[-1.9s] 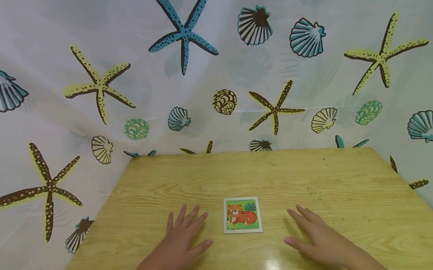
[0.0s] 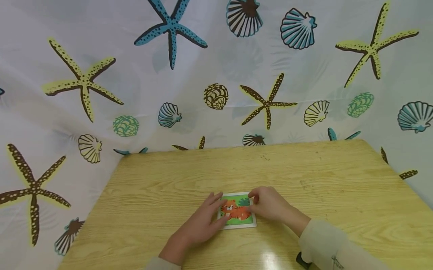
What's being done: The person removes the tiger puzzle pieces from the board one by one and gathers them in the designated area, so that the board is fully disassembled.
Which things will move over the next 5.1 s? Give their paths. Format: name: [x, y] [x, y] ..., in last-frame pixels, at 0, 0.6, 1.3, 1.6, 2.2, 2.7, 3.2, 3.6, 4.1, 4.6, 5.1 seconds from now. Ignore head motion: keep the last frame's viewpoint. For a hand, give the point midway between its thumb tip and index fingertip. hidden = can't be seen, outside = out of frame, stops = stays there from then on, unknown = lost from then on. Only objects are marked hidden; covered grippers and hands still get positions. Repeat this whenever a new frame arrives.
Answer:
green puzzle piece with teal leaves: [245, 201] [245, 201] [245, 201] [245, 201] [245, 201] [244, 200] [244, 198] [246, 195] [251, 189] [257, 191] [260, 193]
left hand: [217, 200] [222, 199] [225, 201] stops
right hand: [233, 197] [231, 195] [231, 195] [232, 196] [232, 196] [232, 196] [230, 190] [230, 186] [237, 182] [243, 184] [245, 185]

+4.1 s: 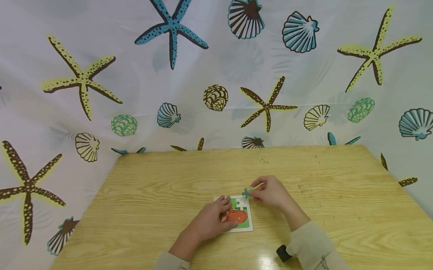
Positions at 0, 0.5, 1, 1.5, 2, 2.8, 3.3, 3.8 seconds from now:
green puzzle piece with teal leaves: [249, 193] [255, 195] stops
right hand: [235, 184] [241, 187] [243, 188] [245, 188] [246, 190] [240, 189] [235, 194] [232, 200]

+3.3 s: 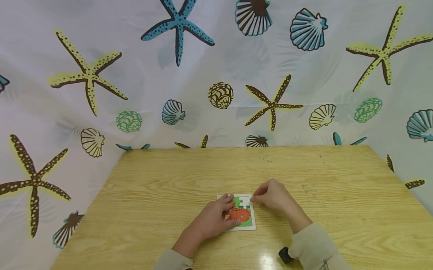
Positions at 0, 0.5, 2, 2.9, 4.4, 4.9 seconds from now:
orange and teal puzzle piece: [246, 212] [246, 212] [245, 211] [246, 206] [259, 199] [264, 197]
right hand: [238, 193] [235, 198] [235, 201] [235, 193] [247, 189] [250, 187]

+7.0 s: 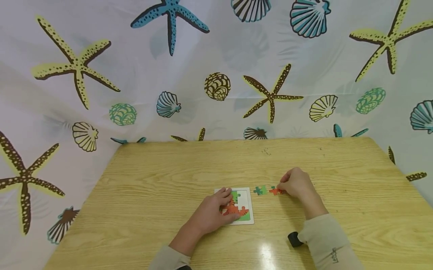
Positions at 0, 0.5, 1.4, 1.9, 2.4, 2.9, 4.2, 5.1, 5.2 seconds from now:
orange and green puzzle piece: [244, 215] [244, 215] [244, 215] [244, 215] [244, 215] [244, 215] [244, 215] [246, 209] [248, 207]
right hand: [262, 181] [262, 181] [250, 182] [247, 184] [243, 187] [236, 192] [233, 205] [233, 197] [232, 194]

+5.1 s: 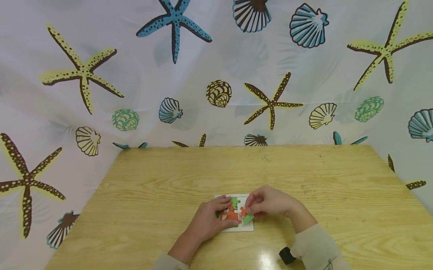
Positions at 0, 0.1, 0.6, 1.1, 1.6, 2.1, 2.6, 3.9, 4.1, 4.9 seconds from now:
orange and green puzzle piece: [246, 216] [248, 214] [250, 209] [251, 205] [255, 203] [255, 198] [260, 195] [274, 192] [277, 191] [283, 192]
right hand: [233, 203] [232, 200] [235, 197] [238, 193] [241, 190] [242, 187] [247, 185] [260, 184] [263, 183] [268, 183]

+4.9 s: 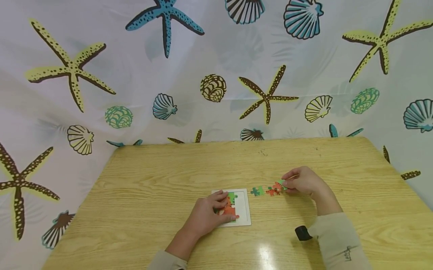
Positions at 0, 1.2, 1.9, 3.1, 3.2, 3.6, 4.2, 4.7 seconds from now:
orange and green puzzle piece: [280, 186] [286, 189] stops
right hand: [265, 178] [271, 183] [274, 181] [257, 176] [256, 176] [250, 179] [241, 187] [231, 197]

